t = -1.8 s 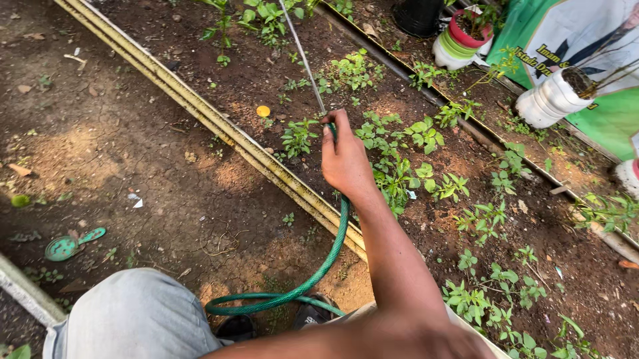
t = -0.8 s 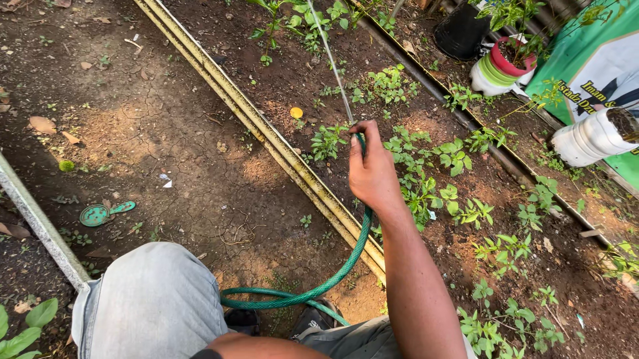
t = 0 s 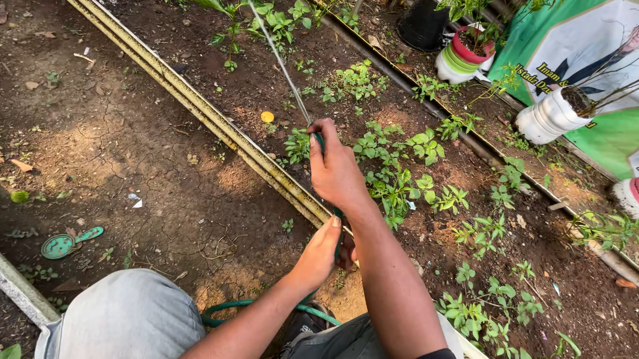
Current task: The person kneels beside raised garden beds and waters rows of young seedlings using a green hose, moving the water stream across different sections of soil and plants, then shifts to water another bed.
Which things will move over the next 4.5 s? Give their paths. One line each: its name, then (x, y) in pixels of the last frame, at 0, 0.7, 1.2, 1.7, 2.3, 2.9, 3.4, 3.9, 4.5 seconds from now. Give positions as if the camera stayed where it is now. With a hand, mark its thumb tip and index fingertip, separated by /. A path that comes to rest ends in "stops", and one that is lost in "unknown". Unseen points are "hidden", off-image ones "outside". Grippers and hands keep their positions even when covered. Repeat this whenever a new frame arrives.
green garden hose: (339, 244) (335, 247) (334, 246) (329, 263) (328, 254) (329, 229) (335, 235) stops
left hand: (333, 220)/(351, 236) (287, 188)/(326, 194) (235, 160)/(275, 149) (227, 97)/(236, 105) (262, 154)/(290, 169) (320, 203)/(330, 239) (330, 210)/(347, 246) stops
right hand: (312, 139)/(313, 131) (311, 141)/(312, 132) (308, 141)/(309, 131) (277, 174)/(275, 164) (299, 149)/(301, 140) (300, 143)/(302, 133) (302, 143)/(304, 134) (294, 148)/(295, 139) (295, 149)/(295, 140)

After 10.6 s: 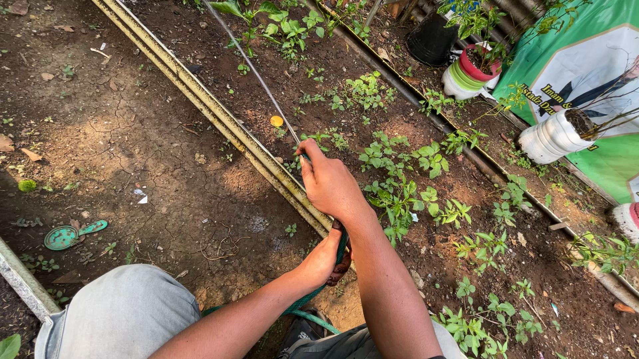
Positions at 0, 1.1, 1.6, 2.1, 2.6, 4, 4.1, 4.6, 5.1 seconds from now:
right hand: (302, 162)/(301, 152) (302, 160)/(301, 150) (305, 157)/(307, 145) (307, 155)/(308, 145) (302, 157)/(303, 146) (293, 167)/(291, 154) (293, 167)/(290, 154) (291, 171)/(289, 154) (290, 173)/(287, 158)

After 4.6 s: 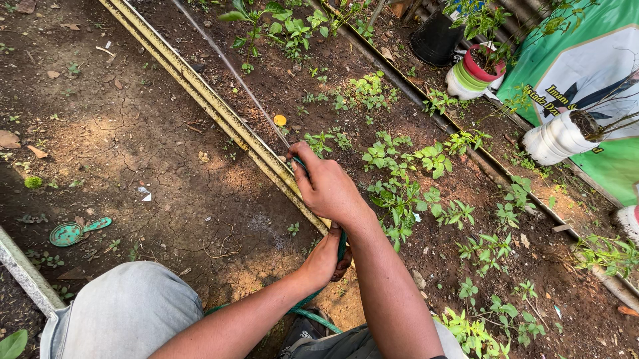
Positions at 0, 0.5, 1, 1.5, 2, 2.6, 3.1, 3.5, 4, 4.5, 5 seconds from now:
left hand: (333, 219)/(343, 254) (334, 221)/(343, 255) (333, 220)/(343, 256) (325, 223)/(339, 254) (324, 223)/(341, 254) (325, 225)/(340, 254) (326, 224)/(340, 254) (325, 224)/(340, 254) (324, 220)/(337, 246) stops
right hand: (294, 168)/(292, 151) (293, 170)/(290, 155) (291, 170)/(289, 155) (284, 167)/(284, 151) (284, 169)/(281, 153) (282, 174)/(280, 157) (284, 170)/(282, 154) (286, 168)/(285, 152) (294, 159)/(295, 143) stops

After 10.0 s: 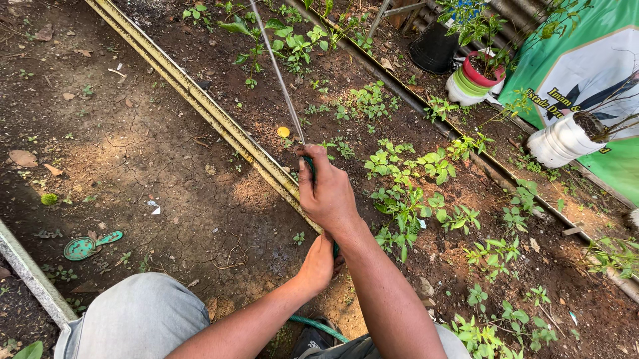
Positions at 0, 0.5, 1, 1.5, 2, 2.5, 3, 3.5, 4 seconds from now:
right hand: (301, 165)/(304, 149) (300, 162)/(304, 148) (295, 163)/(297, 147) (300, 156)/(305, 143) (294, 160)/(298, 145) (283, 170)/(283, 155) stops

